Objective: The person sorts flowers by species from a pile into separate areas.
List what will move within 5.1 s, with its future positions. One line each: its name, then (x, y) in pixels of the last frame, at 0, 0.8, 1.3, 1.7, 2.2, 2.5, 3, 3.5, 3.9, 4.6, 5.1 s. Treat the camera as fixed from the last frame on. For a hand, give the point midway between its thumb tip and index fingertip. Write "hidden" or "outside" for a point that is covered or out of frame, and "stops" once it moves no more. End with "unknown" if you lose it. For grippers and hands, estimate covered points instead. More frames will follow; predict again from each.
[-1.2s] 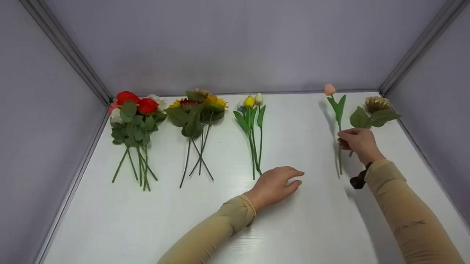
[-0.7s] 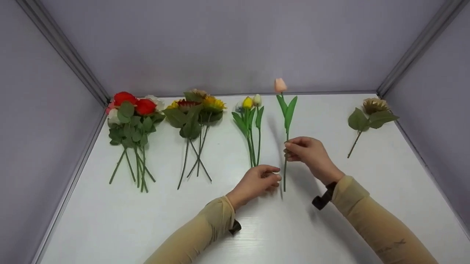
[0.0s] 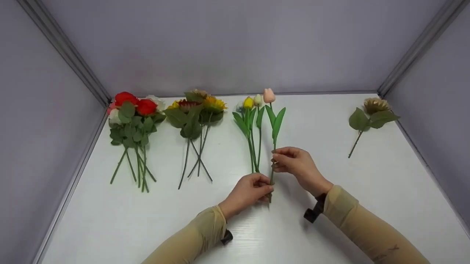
pink tulip: (275, 139) (262, 132) (262, 133) (270, 134) stops
beige sunflower: (369, 119) (369, 119) (369, 119) (369, 119) (369, 119) (369, 119) (369, 119) (368, 121) (352, 114) (255, 121) (243, 120)
left hand: (273, 185) (252, 175) unknown
right hand: (273, 153) (263, 136) (262, 138) (273, 136) (308, 135) (349, 133) (354, 140) (356, 145) (339, 137) (256, 153) (247, 168)

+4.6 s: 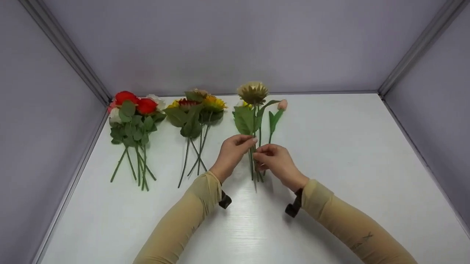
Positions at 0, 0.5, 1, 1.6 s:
beige sunflower: (254, 120) (243, 119) (236, 123) (194, 114)
left hand: (256, 137) (247, 137) (240, 143) (198, 132)
right hand: (255, 152) (246, 167) (238, 171) (230, 170)

